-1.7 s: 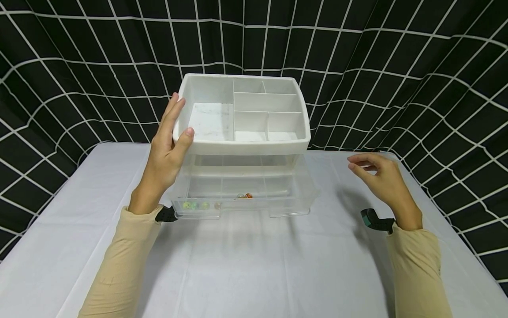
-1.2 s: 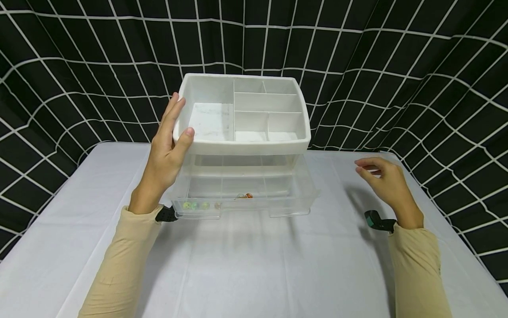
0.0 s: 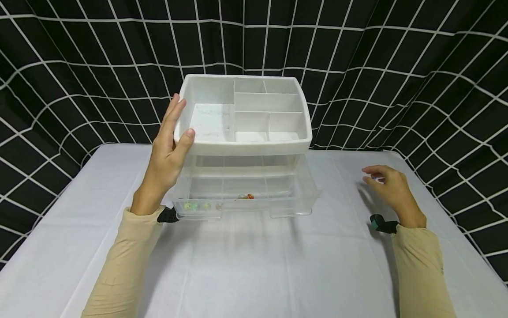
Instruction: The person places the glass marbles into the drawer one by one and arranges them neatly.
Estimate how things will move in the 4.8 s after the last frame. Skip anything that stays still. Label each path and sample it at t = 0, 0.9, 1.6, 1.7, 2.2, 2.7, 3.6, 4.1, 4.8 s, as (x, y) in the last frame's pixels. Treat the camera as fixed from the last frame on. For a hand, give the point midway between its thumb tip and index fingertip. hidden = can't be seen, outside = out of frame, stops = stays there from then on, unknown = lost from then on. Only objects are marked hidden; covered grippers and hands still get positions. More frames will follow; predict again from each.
blue glass marble: hidden hidden (373, 180) (373, 180) (370, 184) (368, 184) (364, 180) (361, 177) (357, 173)
right hand: (368, 173) (375, 177) (373, 181) (374, 182) (374, 185) (373, 185) (367, 180) (363, 176) (359, 174)

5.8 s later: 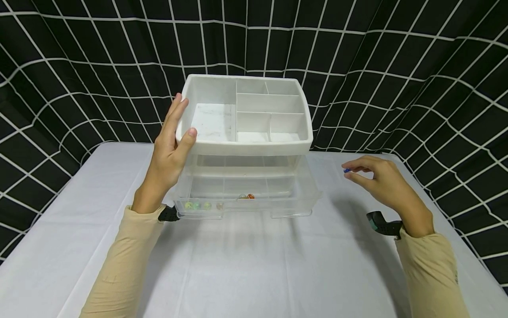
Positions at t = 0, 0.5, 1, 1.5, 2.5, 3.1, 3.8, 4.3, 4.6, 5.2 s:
blue glass marble: (347, 171) (343, 170) (338, 170) (333, 167) (302, 168) (284, 175) (273, 190) (255, 198) stops
right hand: (349, 172) (345, 171) (341, 171) (338, 170) (308, 171) (290, 178) (282, 185) (281, 182) (283, 189) (277, 209)

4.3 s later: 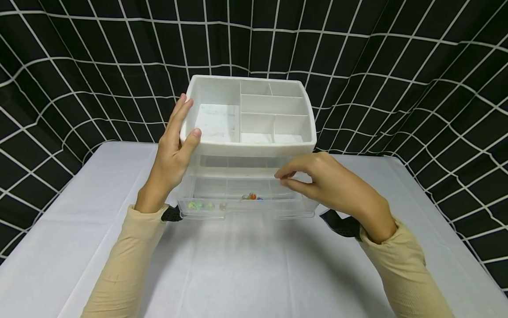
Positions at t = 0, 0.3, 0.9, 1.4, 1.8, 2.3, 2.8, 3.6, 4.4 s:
clear plastic drawer: (249, 191) (249, 191) (249, 191) (249, 191) (249, 191) (249, 191) (248, 190) (247, 177) (247, 167)
right hand: (285, 184) (287, 190) (281, 210) (270, 224) (250, 236) (244, 223) (251, 213) (248, 194) (252, 182)

